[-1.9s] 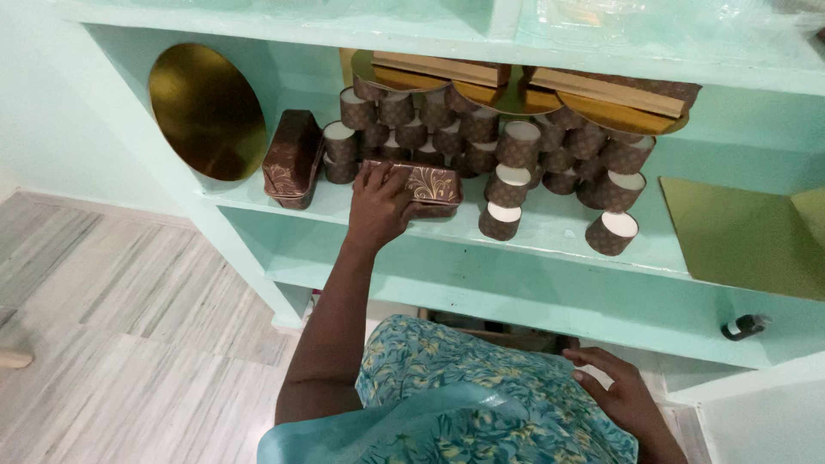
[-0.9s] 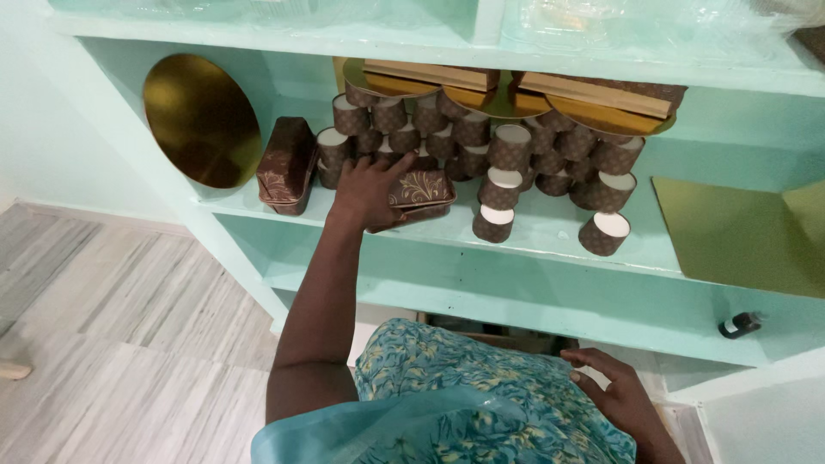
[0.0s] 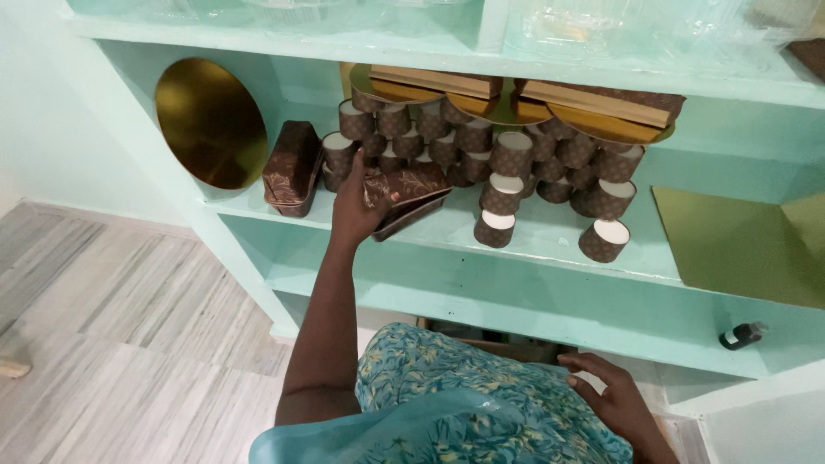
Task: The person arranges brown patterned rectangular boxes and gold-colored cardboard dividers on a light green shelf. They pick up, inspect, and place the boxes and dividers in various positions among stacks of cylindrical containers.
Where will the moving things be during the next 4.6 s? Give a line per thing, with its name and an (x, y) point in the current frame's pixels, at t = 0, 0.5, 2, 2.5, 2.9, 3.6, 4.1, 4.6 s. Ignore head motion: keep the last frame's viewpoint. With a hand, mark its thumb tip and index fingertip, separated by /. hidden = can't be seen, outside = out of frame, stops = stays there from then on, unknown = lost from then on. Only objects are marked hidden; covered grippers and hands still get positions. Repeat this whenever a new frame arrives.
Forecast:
brown patterned loaf mold: (406, 187) (403, 170) (406, 185) (406, 186) (411, 185) (410, 183) (396, 174) (400, 172)
brown patterned loaf mold: (412, 217) (413, 209) (415, 213) (414, 212) (420, 210) (419, 209) (403, 202) (397, 207)
left hand: (397, 199)/(362, 148) (387, 197)/(372, 169) (395, 210)/(366, 173) (410, 227)/(362, 187) (402, 224)/(370, 186) (399, 223)/(371, 187) (370, 216)/(355, 168) (354, 204)/(350, 161)

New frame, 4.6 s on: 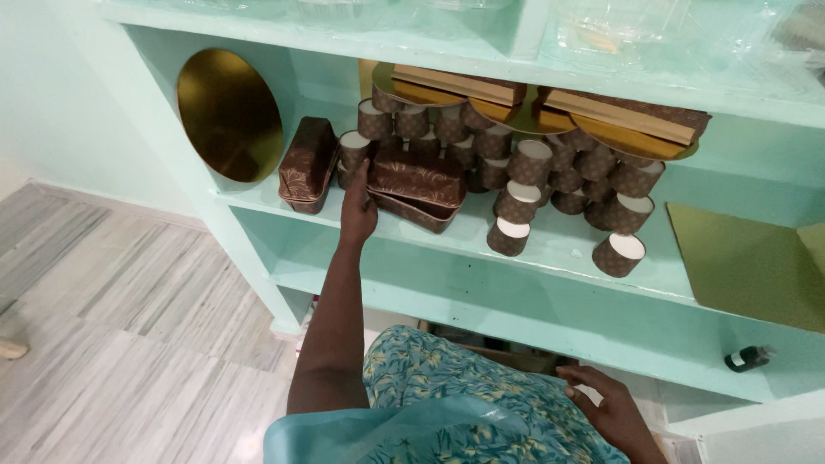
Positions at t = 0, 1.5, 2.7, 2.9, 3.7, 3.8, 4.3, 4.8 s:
brown patterned loaf mold: (416, 175) (420, 175) (422, 157) (424, 153) (424, 182) (429, 180) (428, 196) (431, 198)
brown patterned loaf mold: (412, 210) (420, 210) (425, 220) (425, 220) (425, 220) (425, 220) (425, 220) (432, 215)
left hand: (367, 204)/(367, 161) (415, 205)/(414, 198) (423, 201)/(407, 170) (423, 199)/(408, 165) (412, 197)/(411, 184) (409, 193)/(409, 178) (403, 197)/(410, 184) (424, 234)/(420, 203)

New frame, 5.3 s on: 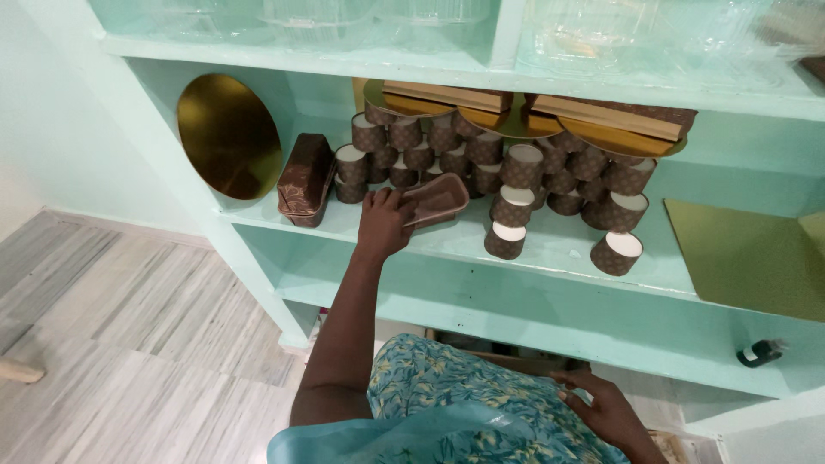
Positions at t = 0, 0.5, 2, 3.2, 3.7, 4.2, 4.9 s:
brown patterned loaf mold: (427, 200) (431, 203) (416, 218) (417, 220) (415, 215) stops
left hand: (412, 224)/(415, 206) (424, 235)/(421, 195) (410, 236)/(412, 212) (410, 228)/(391, 191) (395, 214)/(383, 191) (392, 207)/(385, 192) (381, 202)/(378, 192)

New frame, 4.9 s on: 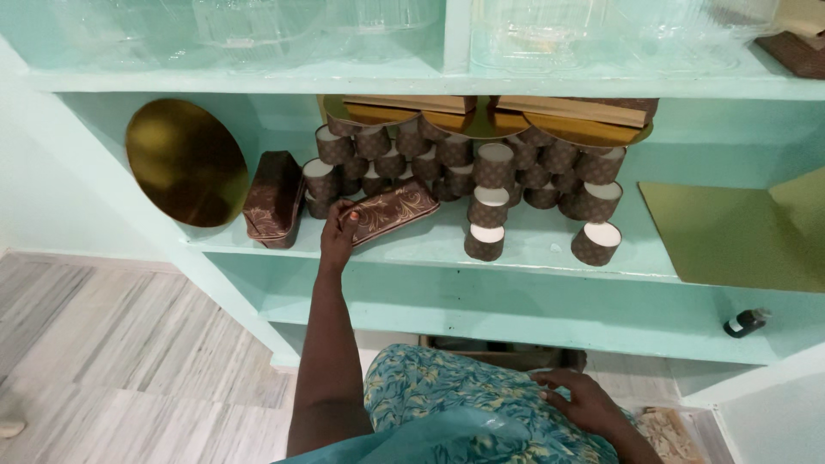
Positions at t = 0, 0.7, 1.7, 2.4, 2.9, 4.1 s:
brown patterned loaf mold: (391, 217) (473, 332) (607, 322) (591, 323) (598, 327) (377, 223)
brown patterned loaf mold: (389, 210) (473, 325) (593, 324) (577, 327) (583, 327) (594, 326)
left hand: (355, 212)/(351, 203) (435, 298)/(444, 278) (600, 418)/(598, 387) (585, 400)/(588, 387) (581, 396)/(581, 392) (389, 240)/(395, 245)
right hand: (542, 392)/(532, 374) (565, 373)/(553, 349) (611, 380)/(593, 339) (591, 376)/(586, 342) (608, 377)/(606, 344) (614, 367)/(614, 339)

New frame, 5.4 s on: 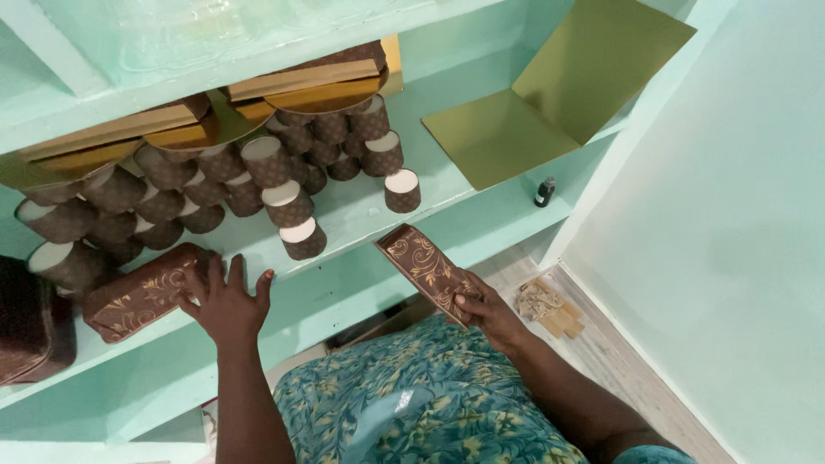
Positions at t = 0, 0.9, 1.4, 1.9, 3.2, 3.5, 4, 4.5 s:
brown patterned loaf mold: (148, 291) (134, 304) (134, 304) (134, 304) (134, 304) (134, 304) (134, 304) (123, 311)
brown patterned loaf mold: (429, 273) (414, 287) (411, 301) (421, 330) (189, 285) (205, 278) (210, 276) (223, 275)
left hand: (269, 272)/(238, 261) (340, 305)/(324, 288) (406, 336)/(391, 309) (422, 352)/(418, 313) (225, 293)/(181, 270) (241, 269)/(203, 246) (247, 293)/(223, 272) (198, 271)/(166, 259)
right hand: (458, 298)/(454, 272) (445, 312)/(445, 275) (438, 325)/(441, 277) (437, 349)/(425, 304) (434, 339)/(420, 315) (435, 341)/(421, 319) stops

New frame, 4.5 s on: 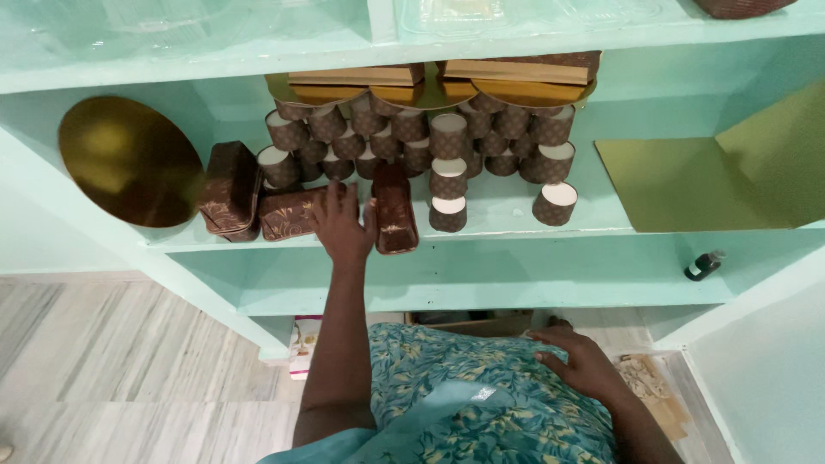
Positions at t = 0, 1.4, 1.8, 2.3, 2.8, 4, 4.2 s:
brown patterned loaf mold: (305, 211) (341, 229) (324, 214) (318, 207) (317, 206) (309, 211) (309, 211)
left hand: (369, 203)/(352, 184) (354, 239)/(350, 218) (335, 221)/(333, 201) (325, 212)/(328, 198) (323, 214)/(327, 195) (400, 241)/(397, 221) (400, 239)/(399, 221)

